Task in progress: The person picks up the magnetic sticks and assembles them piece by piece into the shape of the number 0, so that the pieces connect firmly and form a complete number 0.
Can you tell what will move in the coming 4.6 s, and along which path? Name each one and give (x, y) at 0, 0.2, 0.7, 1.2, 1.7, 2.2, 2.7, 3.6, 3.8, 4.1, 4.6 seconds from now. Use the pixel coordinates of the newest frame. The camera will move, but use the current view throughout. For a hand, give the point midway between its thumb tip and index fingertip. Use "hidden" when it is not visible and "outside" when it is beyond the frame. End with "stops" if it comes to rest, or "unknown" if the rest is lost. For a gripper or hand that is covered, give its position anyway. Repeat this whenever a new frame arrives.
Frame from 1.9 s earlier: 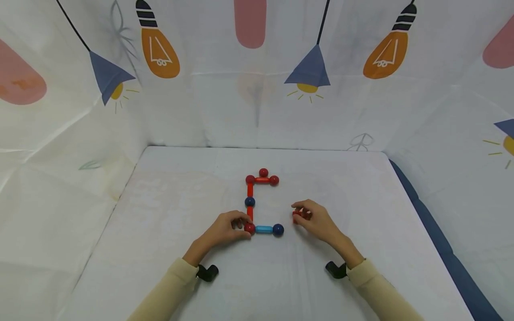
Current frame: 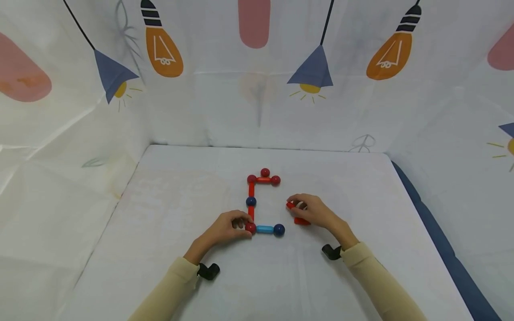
red magnetic stick: (293, 207) (289, 207) (283, 211) (280, 213) stops
left hand: (252, 232) (252, 231) (252, 231) (252, 231) (252, 230) (252, 231) (252, 231) (251, 208) (253, 198) (260, 179) (265, 167)
right hand: (290, 209) (287, 209) (281, 213) (281, 212) (280, 212) (280, 215) (279, 229) (278, 234) stops

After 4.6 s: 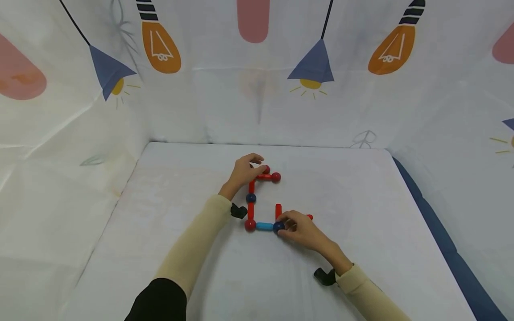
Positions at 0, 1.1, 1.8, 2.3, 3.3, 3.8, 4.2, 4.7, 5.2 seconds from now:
red magnetic ball: (266, 169) (265, 169) (265, 168) (251, 179) (272, 194) (275, 198) stops
left hand: (264, 164) (266, 168) (266, 168) (257, 180) (274, 195) (276, 199) (277, 201) (278, 201) (255, 190)

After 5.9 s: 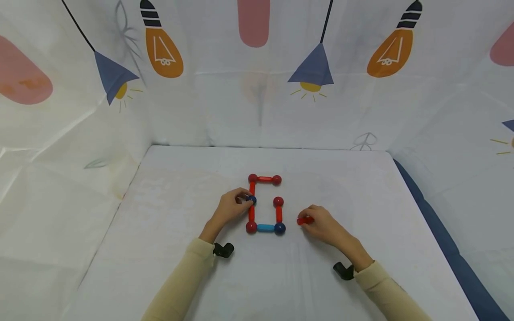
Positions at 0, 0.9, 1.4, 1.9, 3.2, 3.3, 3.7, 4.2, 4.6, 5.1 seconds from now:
red magnetic stick: (305, 220) (300, 209) (295, 201) (291, 195) (287, 192) (287, 191) (282, 190) (278, 190) stops
right hand: (302, 226) (298, 211) (295, 199) (292, 193) (289, 189) (289, 188) (284, 186) (281, 185) stops

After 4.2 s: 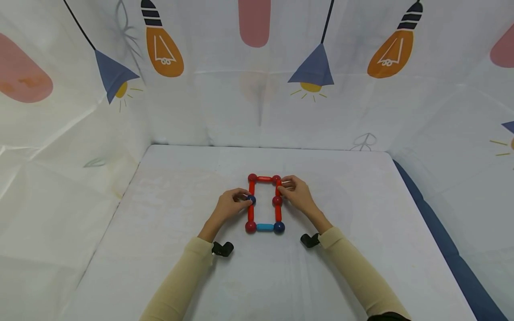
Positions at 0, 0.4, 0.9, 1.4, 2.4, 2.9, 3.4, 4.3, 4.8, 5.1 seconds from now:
red magnetic stick: (279, 214) (279, 214) (279, 214) (279, 214) (279, 214) (279, 214) (279, 214) (279, 213) (282, 206) (283, 203)
red magnetic stick: (278, 190) (277, 191) (277, 191) (277, 191) (276, 191) (276, 191) (276, 191) (276, 189) (281, 183) (281, 180)
red magnetic ball: (277, 202) (277, 202) (277, 202) (277, 202) (277, 202) (277, 202) (277, 202) (277, 200) (281, 195) (281, 191)
red and blue magnetic stick-and-ball frame: (251, 200) (251, 200) (251, 200) (251, 200) (251, 200) (251, 200) (251, 200) (253, 199) (257, 192) (258, 189)
left hand: (251, 200) (251, 200) (251, 200) (250, 201) (250, 201) (250, 201) (250, 201) (252, 199) (256, 192) (257, 189)
right hand: (280, 185) (280, 187) (279, 187) (279, 187) (278, 188) (278, 188) (279, 188) (278, 200) (282, 193) (283, 189)

